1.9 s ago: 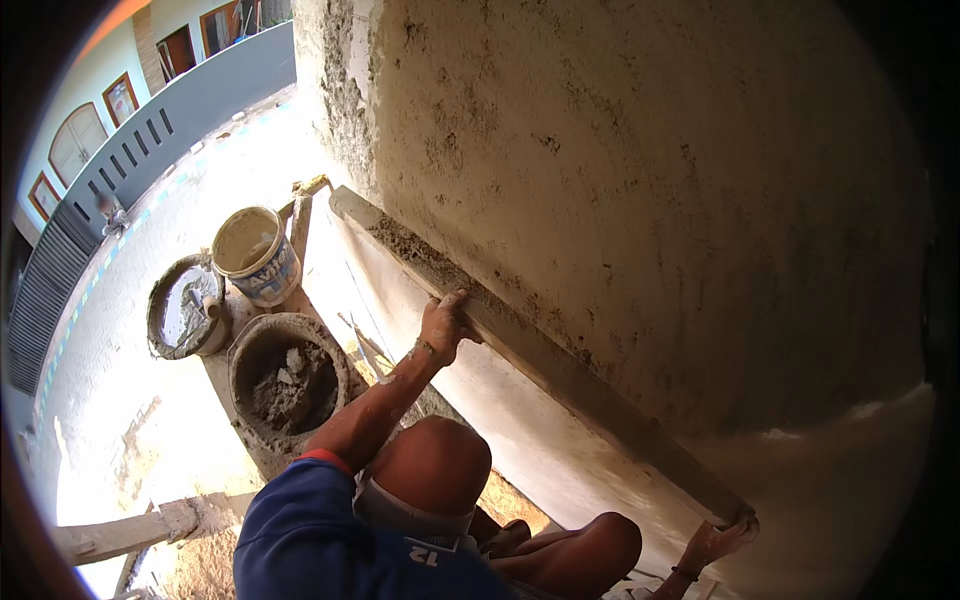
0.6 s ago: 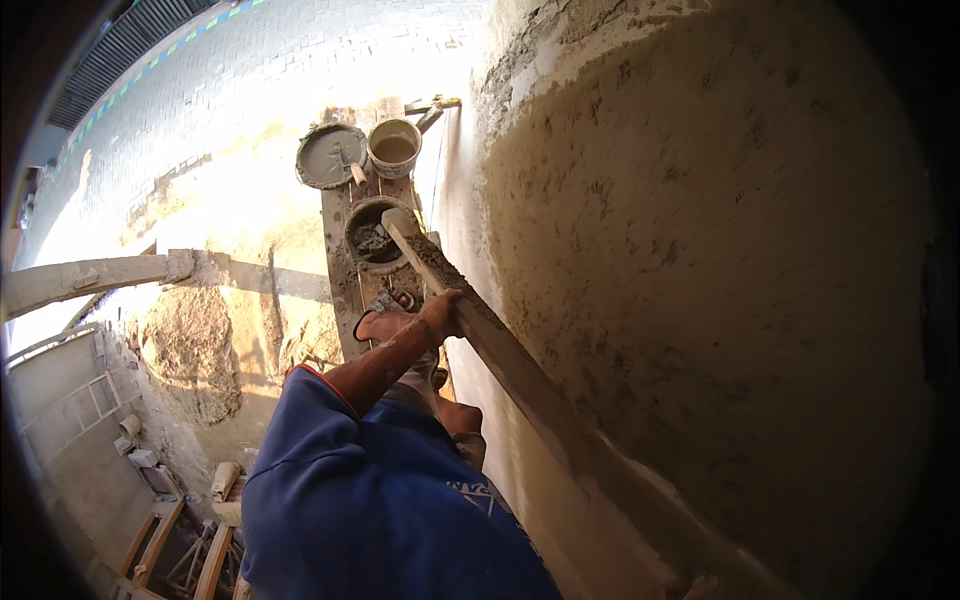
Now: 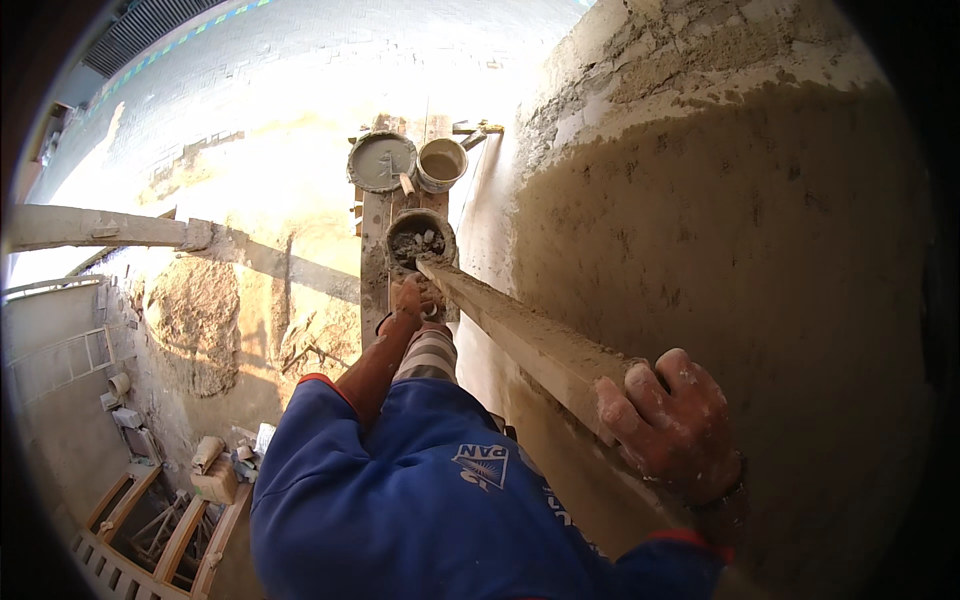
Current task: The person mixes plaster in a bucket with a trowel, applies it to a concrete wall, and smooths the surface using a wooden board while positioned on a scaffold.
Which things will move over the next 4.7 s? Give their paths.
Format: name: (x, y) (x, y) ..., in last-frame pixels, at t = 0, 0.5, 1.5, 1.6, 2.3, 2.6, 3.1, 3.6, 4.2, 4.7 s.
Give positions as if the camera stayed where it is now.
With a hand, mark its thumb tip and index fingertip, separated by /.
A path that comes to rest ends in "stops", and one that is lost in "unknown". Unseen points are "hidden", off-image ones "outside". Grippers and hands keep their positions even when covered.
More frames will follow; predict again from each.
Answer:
long wooden screed board: (495, 315) (461, 314) (502, 245) (503, 247) (505, 334) (500, 342) (477, 282) (446, 281) (428, 359) (456, 441)
left hand: (416, 272)/(418, 278) (470, 363)/(446, 245) (448, 83)/(453, 69) (454, 89)/(460, 75) (426, 283)/(437, 221) (410, 313)/(428, 247) (381, 219)/(386, 167) (303, 228)/(333, 173) (146, 355)/(256, 289) (242, 533)/(320, 464)
right hand: (620, 396)/(612, 385) (488, 343)/(493, 263) (482, 489)/(475, 490) (483, 488)/(477, 488) (516, 501)/(521, 488) (524, 498)/(530, 485) (526, 469)/(523, 476) (530, 471)/(524, 472) (519, 477)/(509, 480) (536, 472)/(531, 471)

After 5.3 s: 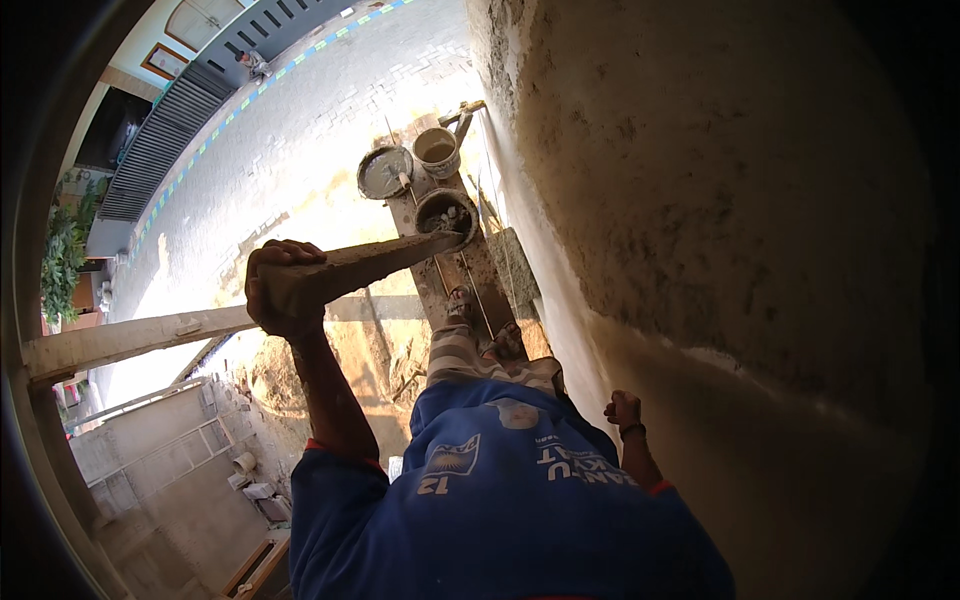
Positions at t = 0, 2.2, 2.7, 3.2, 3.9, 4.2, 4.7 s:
long wooden screed board: (367, 262) (364, 295) (383, 298) (309, 262) (246, 211) (264, 183) (298, 209)
steel trowel with wooden handle: (401, 175) (401, 175) (394, 179) (429, 162) (312, 167) (293, 201) (429, 228)
left hand: (249, 286)/(287, 254) (170, 390)/(162, 381) (171, 378)/(173, 378) (181, 331)/(182, 310) (218, 230)/(194, 238) (235, 206)/(200, 224) (222, 251)/(202, 245)
right hand: (614, 395)/(611, 394) (429, 203)/(431, 194) (408, 188)/(412, 184) (458, 181)/(455, 189) (365, 229)/(356, 197) (354, 270)/(345, 232) (460, 266)/(450, 254)

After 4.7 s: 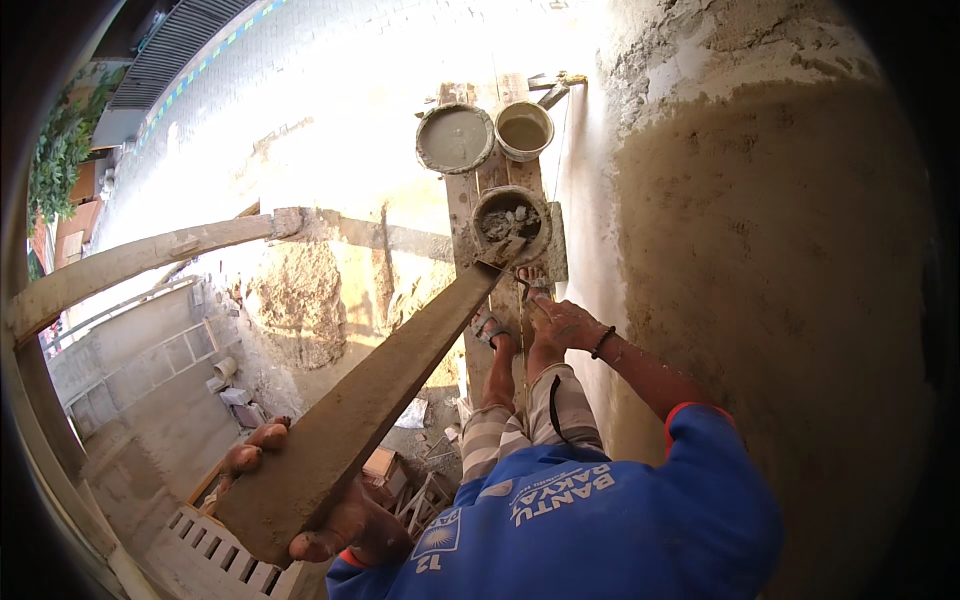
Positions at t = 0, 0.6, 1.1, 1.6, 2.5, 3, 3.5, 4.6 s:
long wooden screed board: (387, 382) (434, 299) (372, 351) (375, 360) (403, 395) (392, 393) (384, 354) (337, 93)
steel trowel with wooden handle: (521, 280) (544, 226) (559, 260) (543, 279) (469, 423) (508, 270) (506, 258) (620, 332)
left hand: (301, 543)/(225, 453) (292, 583)/(217, 500) (259, 461)/(177, 416) (264, 488)/(202, 456) (370, 582)/(241, 492) outside/(234, 526) (319, 451)/(273, 404) unknown
right hand: (540, 331)/(532, 308) (560, 268)/(558, 263) (577, 316)/(569, 296) (561, 329)/(564, 294) (522, 477)/(509, 426) (524, 316)/(522, 300) (524, 292)/(523, 277) (607, 353)/(610, 352)

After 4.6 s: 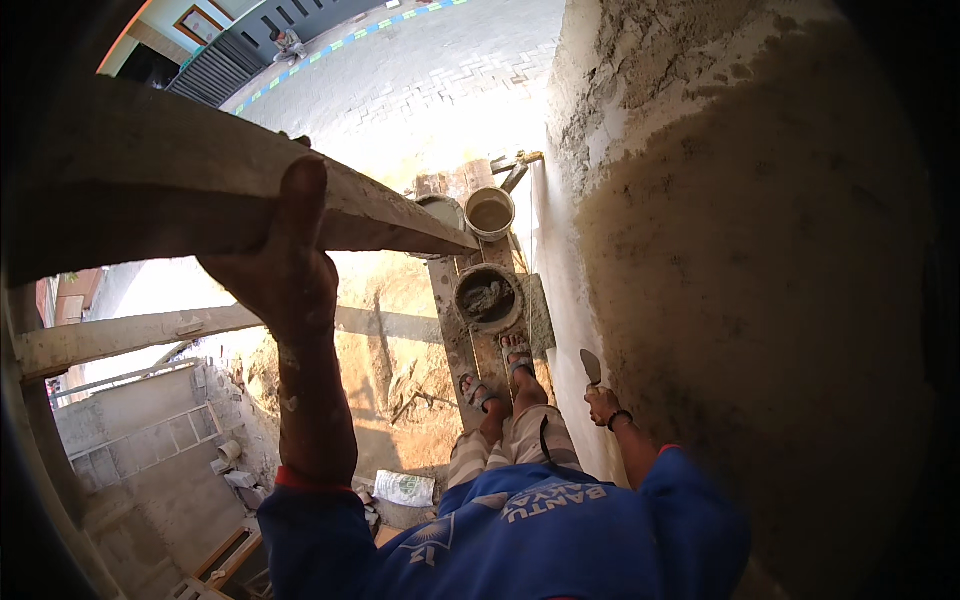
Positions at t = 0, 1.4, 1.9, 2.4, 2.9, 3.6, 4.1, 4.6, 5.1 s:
long wooden screed board: (338, 207) (652, 106) (549, 203) stops
steel trowel with wooden handle: (593, 375) (606, 442) (614, 425) (605, 408) (524, 343) (465, 369) (469, 368) (463, 352) (450, 353)
white and blue paint bucket: (489, 213) (489, 213) (489, 213) (489, 213) (489, 213) (489, 213) (508, 205) (519, 190) (506, 193)
left hand: (305, 166)/(225, 138) (669, 144)/(646, 88) (463, 340)/(464, 347) (392, 471)/(395, 464) (457, 389)/(462, 389) (470, 374)/(479, 374) (474, 371)/(482, 369) (465, 357)/(474, 354) (456, 356)/(464, 354)
right hand: (585, 396)/(588, 396) (588, 467)/(593, 458) (600, 451)/(605, 448) (596, 438)/(601, 432) (534, 381)/(541, 367) (480, 205)/(484, 190) (521, 198)/(526, 192) (528, 165)/(532, 160) (511, 164)/(514, 162)

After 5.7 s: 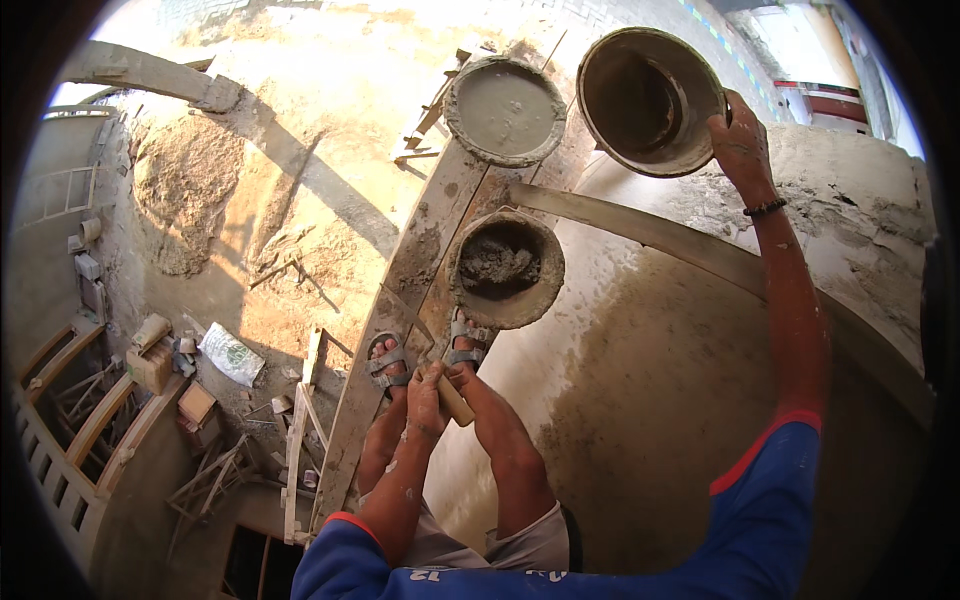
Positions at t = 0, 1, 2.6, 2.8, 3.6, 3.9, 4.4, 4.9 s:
white and blue paint bucket: (651, 102) (561, 336) (565, 354) (584, 342) (621, 193) (565, 314) (565, 340) (584, 315)
left hand: (436, 361)/(442, 363) (444, 376)/(451, 377) (441, 372)/(449, 376) (444, 370)/(452, 373) (444, 367)/(449, 368) (454, 362)/(461, 366) stops
right hand: (718, 116)/(717, 101) (604, 314)/(599, 290) (612, 348)/(613, 315) (636, 354)/(640, 316) (688, 199)/(681, 147) (633, 301)/(620, 267) (606, 309)/(598, 289) (653, 330)/(654, 279)

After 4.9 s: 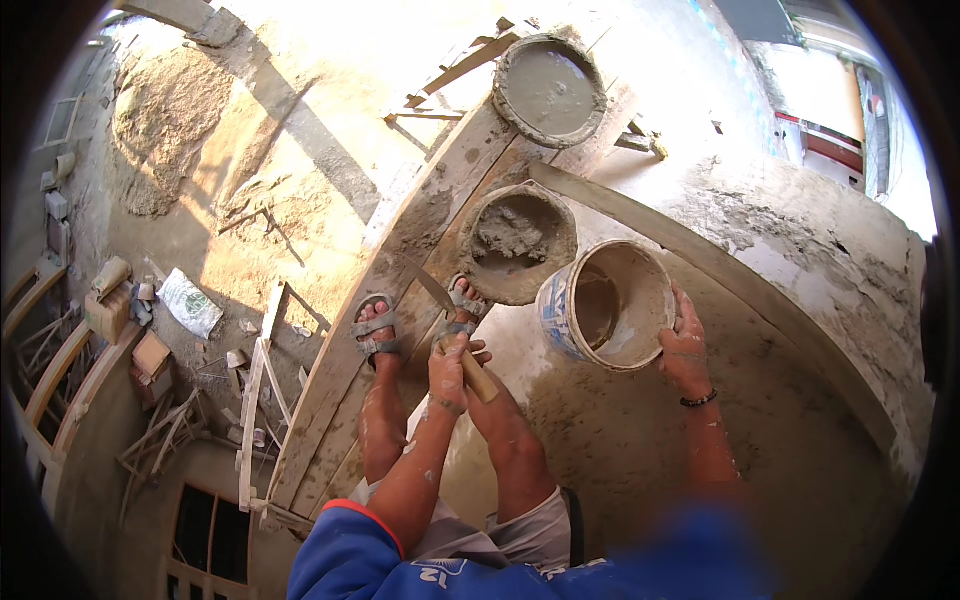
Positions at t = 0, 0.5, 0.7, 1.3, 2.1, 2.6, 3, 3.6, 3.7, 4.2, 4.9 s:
steel trowel with wooden handle: (453, 322) (446, 316) (444, 319) (445, 313) (572, 275) (536, 252) (522, 278) (510, 291) (471, 287) (462, 336) (444, 364)
white and blue paint bucket: (606, 304) (672, 121) (659, 125) (624, 138) stops
dark bucket with lumpy mortar: (518, 243) (518, 243) (518, 243) (518, 243) (518, 243) (507, 243) (509, 251) (467, 310) (456, 316) (454, 318) (448, 316)
left hand: (462, 335)/(464, 336) (461, 332)/(462, 332) (457, 332)/(456, 334) (455, 335)/(454, 335) (474, 366)/(470, 357) (459, 261)/(441, 248) (473, 264)/(457, 250) (421, 316)/(412, 303) (416, 320)/(408, 307) (405, 329)/(388, 316) (398, 329)/(399, 322)
right hand: (668, 329)/(675, 282) (714, 170)/(736, 159) (692, 146)/(707, 153) (606, 154)/(628, 161) (582, 321)/(582, 300) (547, 286)/(550, 283) (527, 307)/(525, 298) (522, 327)/(521, 321) (491, 319)/(488, 308) (463, 369)/(468, 355) (451, 400)/(456, 388)

